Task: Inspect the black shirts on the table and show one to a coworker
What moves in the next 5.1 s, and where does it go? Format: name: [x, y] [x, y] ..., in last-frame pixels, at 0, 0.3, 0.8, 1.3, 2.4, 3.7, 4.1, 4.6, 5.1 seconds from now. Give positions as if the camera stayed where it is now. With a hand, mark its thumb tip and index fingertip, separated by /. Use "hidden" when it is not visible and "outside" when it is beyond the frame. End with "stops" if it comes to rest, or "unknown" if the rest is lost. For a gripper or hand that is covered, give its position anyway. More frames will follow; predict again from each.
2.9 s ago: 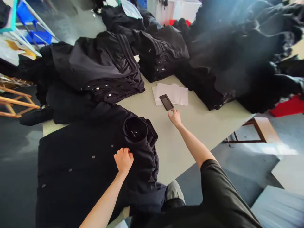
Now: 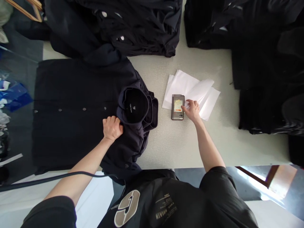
left hand: [120, 125]/[119, 123] [120, 125]/[120, 123] [120, 124]/[120, 123] [120, 125]/[120, 123] [120, 125]/[120, 123] [120, 125]/[120, 123] [104, 140]/[109, 135] [75, 193]/[81, 192] [90, 197]/[94, 193]
right hand: [182, 107]/[186, 101] [184, 106]/[186, 103] [181, 108]/[185, 102] [183, 105]/[185, 102] [183, 103]/[185, 103] [192, 116]/[191, 112] [157, 152]/[157, 147] [187, 118]/[187, 118] [183, 107]/[186, 109]

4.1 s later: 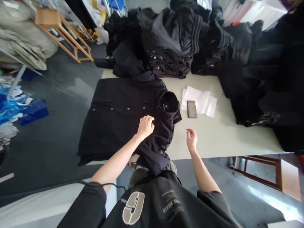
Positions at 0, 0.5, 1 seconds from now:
left hand: [151, 124]/[154, 121] [130, 166]/[132, 167] [135, 177]/[135, 176]
right hand: [188, 132]/[186, 131] [202, 113]/[200, 114] [196, 108]/[198, 110]

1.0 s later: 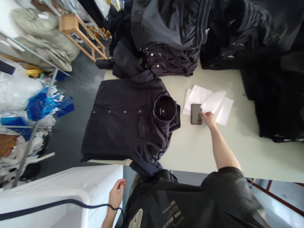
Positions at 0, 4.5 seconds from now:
left hand: [123, 184]/[125, 182] [69, 150]/[74, 153]
right hand: [202, 113]/[204, 115] outside/[3, 206]

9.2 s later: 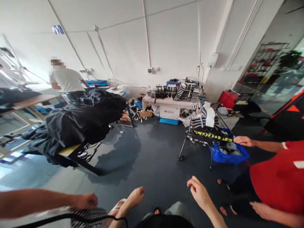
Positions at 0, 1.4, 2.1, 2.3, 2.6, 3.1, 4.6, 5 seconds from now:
grey fabric bundle with maroon tie: hidden [152, 87] [149, 87] [149, 87] [152, 82] [156, 79] stops
grey fabric bundle with white paper tag: hidden hidden [152, 92] [152, 92] [152, 92] [150, 92] [139, 92] [139, 92]
right hand: [195, 187]/[191, 189] [167, 93]/[166, 94] [159, 84]/[158, 84] [154, 83]/[153, 84] [151, 84]/[151, 86] [157, 81]/[158, 82] stops

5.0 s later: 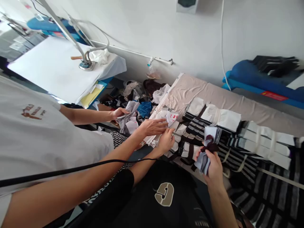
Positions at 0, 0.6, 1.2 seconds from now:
grey fabric bundle with maroon tie: [208, 149] [220, 153] [181, 140]
left hand: [176, 136]/[179, 131] [154, 133]/[157, 129] [183, 137]/[180, 135]
right hand: [205, 150]/[204, 147] [218, 153]/[214, 148] [183, 140]/[175, 147]

